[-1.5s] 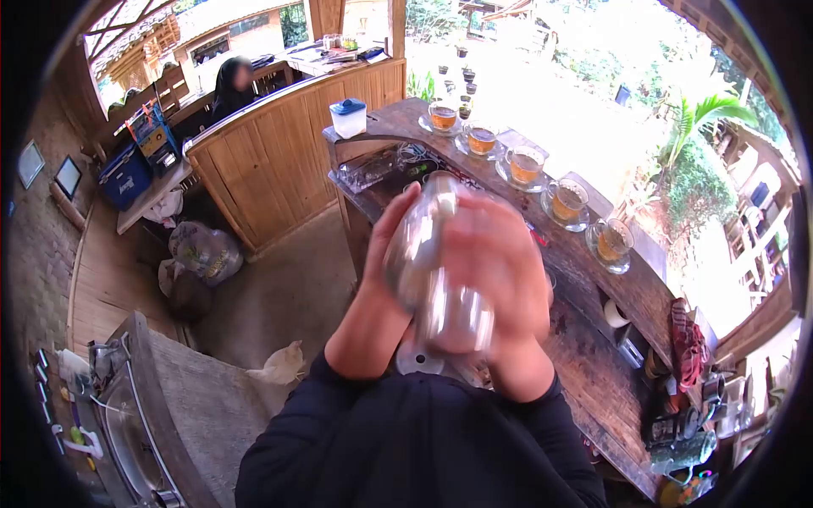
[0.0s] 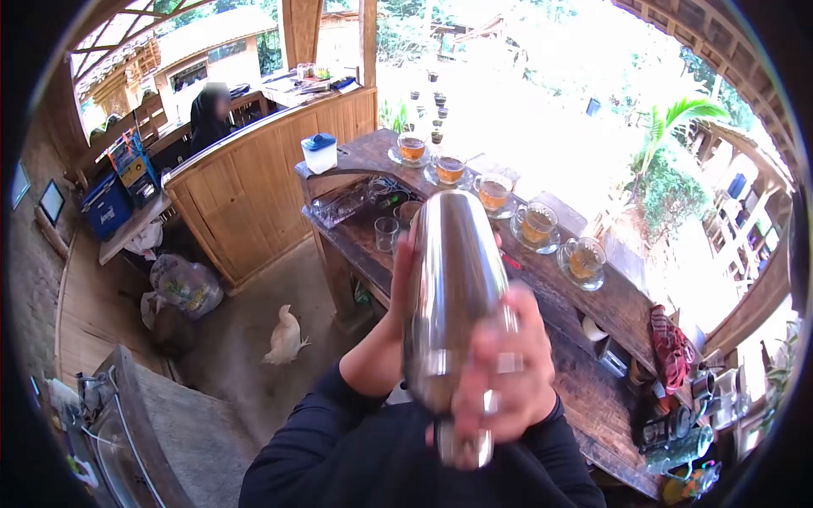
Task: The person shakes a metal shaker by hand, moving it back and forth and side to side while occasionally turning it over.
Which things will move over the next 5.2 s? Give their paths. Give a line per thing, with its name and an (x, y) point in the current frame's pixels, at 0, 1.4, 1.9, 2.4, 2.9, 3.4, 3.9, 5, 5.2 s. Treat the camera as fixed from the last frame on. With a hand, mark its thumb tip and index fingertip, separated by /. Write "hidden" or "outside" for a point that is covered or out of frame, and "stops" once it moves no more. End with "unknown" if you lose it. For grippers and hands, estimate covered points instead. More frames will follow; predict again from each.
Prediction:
stainless steel cocktail shaker: (457, 317) (395, 261) (370, 316) (369, 341) (387, 324) (386, 262) (416, 273) (457, 240) (455, 326)
left hand: (396, 229)/(464, 218) (374, 228)/(408, 219) (336, 219)/(411, 208) (308, 252)/(385, 223) (349, 236)/(411, 226) (368, 255)/(406, 227) (387, 232)/(427, 220) (440, 229)/(474, 223) (424, 213)/(489, 214)
right hand: (431, 358)/(452, 369) (368, 281)/(387, 229) (341, 368)/(345, 307) (350, 382)/(347, 389) (365, 351)/(378, 353) (369, 288)/(382, 235) (392, 307)/(416, 255) (432, 285)/(464, 229) (421, 362)/(468, 312)

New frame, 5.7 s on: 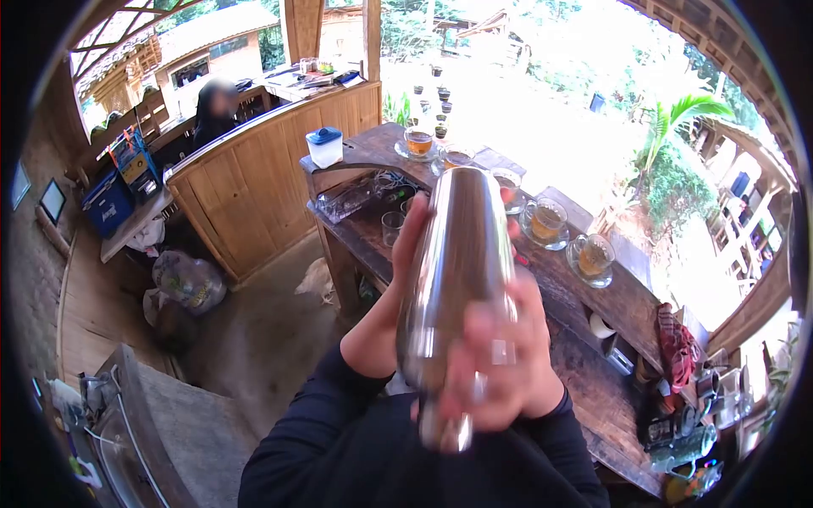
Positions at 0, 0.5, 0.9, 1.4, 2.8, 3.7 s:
stainless steel cocktail shaker: (457, 302) (453, 246) (476, 263) (497, 211) (471, 286) (465, 222)
left hand: (408, 200)/(498, 199) (438, 197)/(486, 197) (451, 178)/(506, 184) (459, 186)/(495, 180) (417, 188)/(494, 183) (440, 211)/(477, 204)
right hand: (417, 346)/(437, 317) (446, 284)/(463, 238) (468, 323)/(475, 255) (466, 228)/(510, 180) (453, 336)/(455, 292) (454, 249)/(476, 213)

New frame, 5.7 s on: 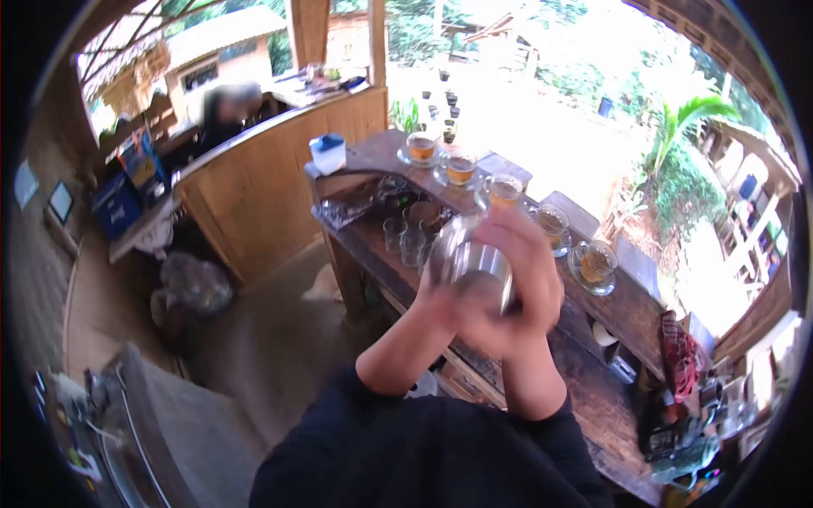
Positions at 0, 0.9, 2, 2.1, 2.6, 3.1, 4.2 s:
stainless steel cocktail shaker: (471, 264) (513, 307) (484, 264) (484, 242) (500, 300) (474, 265) (467, 276)
left hand: (456, 221)/(495, 217) (485, 202)/(540, 214) (463, 205)/(511, 208) (462, 215)/(498, 210) (456, 204)/(508, 205) (451, 209)/(503, 211) (445, 211)/(493, 215)
right hand: (446, 296)/(474, 256) (493, 324)/(539, 269) (451, 296)/(484, 235) (453, 282)/(490, 228) (455, 344)/(498, 297) (448, 300)/(475, 252) (437, 305)/(459, 261)

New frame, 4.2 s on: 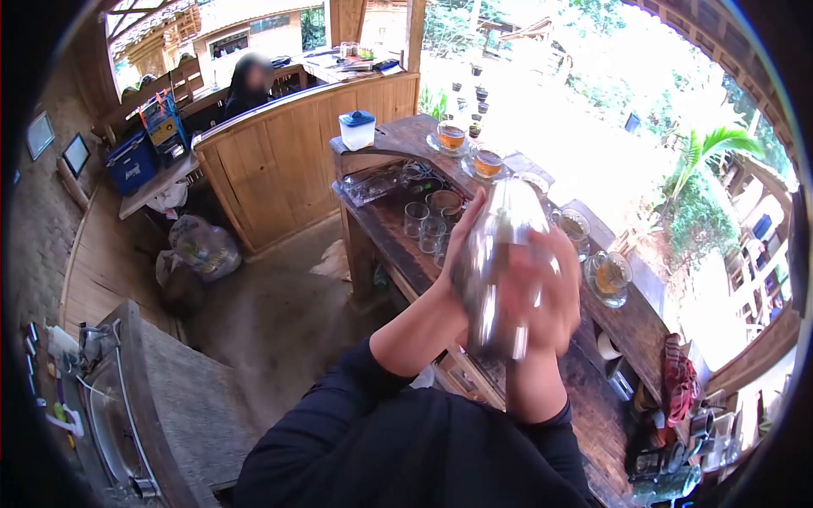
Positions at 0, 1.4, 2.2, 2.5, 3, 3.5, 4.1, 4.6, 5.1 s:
stainless steel cocktail shaker: (503, 264) (488, 307) (474, 308) (472, 304) (496, 266) (489, 278) (479, 286) (463, 266) (471, 329)
left hand: (483, 197)/(533, 207) (452, 186)/(529, 200) (433, 187)/(511, 201) (441, 208)/(512, 218) (477, 189)/(524, 191) (463, 204)/(522, 212) (451, 206)/(513, 208) (435, 204)/(488, 204) (424, 192)/(505, 203)
right hand: (472, 290)/(503, 246) (468, 372)/(469, 381) (423, 406)/(454, 404) (432, 362)/(452, 348) (458, 291)/(511, 260) (445, 332)/(485, 294) (442, 317)/(469, 281) (427, 321)/(450, 306) (433, 369)/(453, 358)

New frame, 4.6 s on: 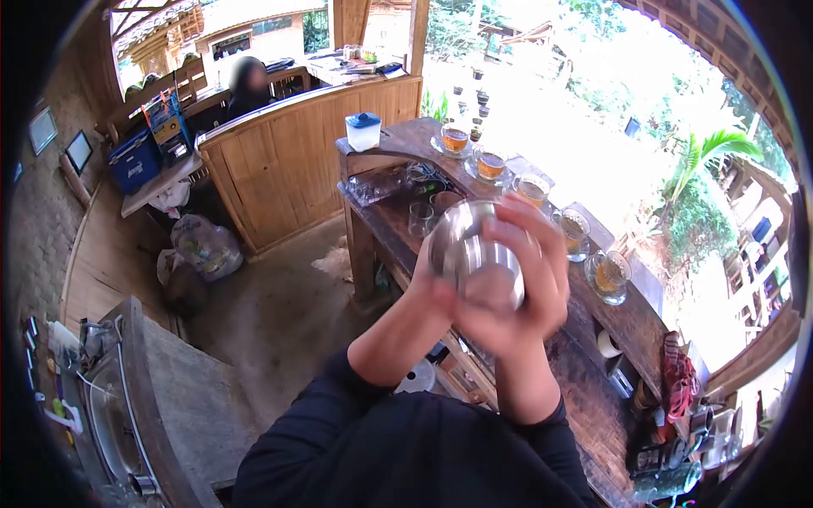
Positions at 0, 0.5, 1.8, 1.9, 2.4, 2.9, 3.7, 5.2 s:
stainless steel cocktail shaker: (475, 254) (487, 307) (472, 268) (485, 274) (497, 306) (673, 261) hidden hidden
left hand: (446, 200)/(496, 200) (439, 186)/(514, 196) (448, 204)/(512, 207) (455, 204)/(509, 207) (447, 182)/(527, 184) (641, 190)/(674, 212) unknown
right hand: (446, 300)/(470, 282) (454, 342)/(475, 326) (454, 313)/(484, 301) (463, 317)/(484, 299) (452, 379)/(488, 364) (683, 307)/(705, 294) unknown

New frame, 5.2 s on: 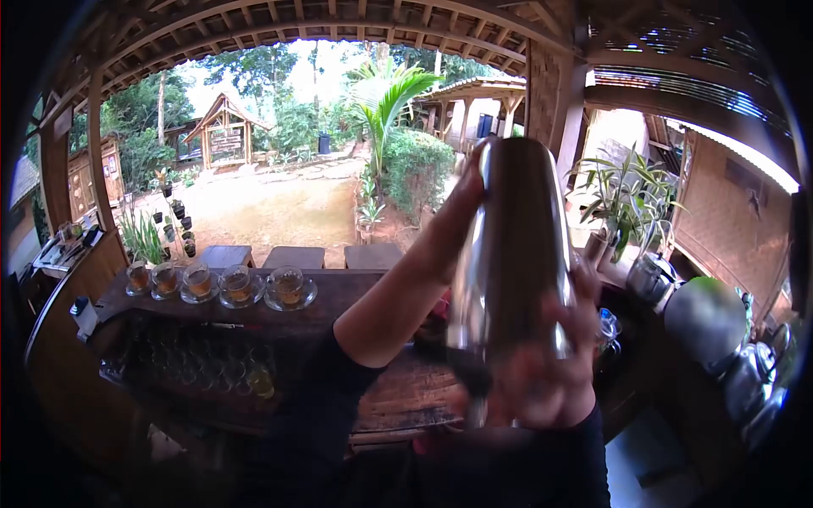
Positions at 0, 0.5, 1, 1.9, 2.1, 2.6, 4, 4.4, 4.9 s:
stainless steel cocktail shaker: (511, 273) (466, 230) (325, 229) (111, 354) (87, 360) (85, 353) (95, 402) (90, 402) (101, 374)
left hand: (479, 170)/(525, 174) (442, 179)/(480, 183) (324, 217)/(349, 205) (95, 320)/(119, 299) (65, 337)/(84, 308) (77, 346)/(93, 327) (60, 360)/(83, 325) (60, 365)/(78, 328) (76, 346)/(104, 312)
right hand: (478, 310)/(507, 269) (455, 256)/(472, 212) (296, 257)/(313, 212) (95, 371)/(80, 348) (92, 400)/(83, 385) (68, 381)/(56, 348) (95, 426)/(76, 395) (113, 458)/(94, 436) (99, 412)/(86, 390)

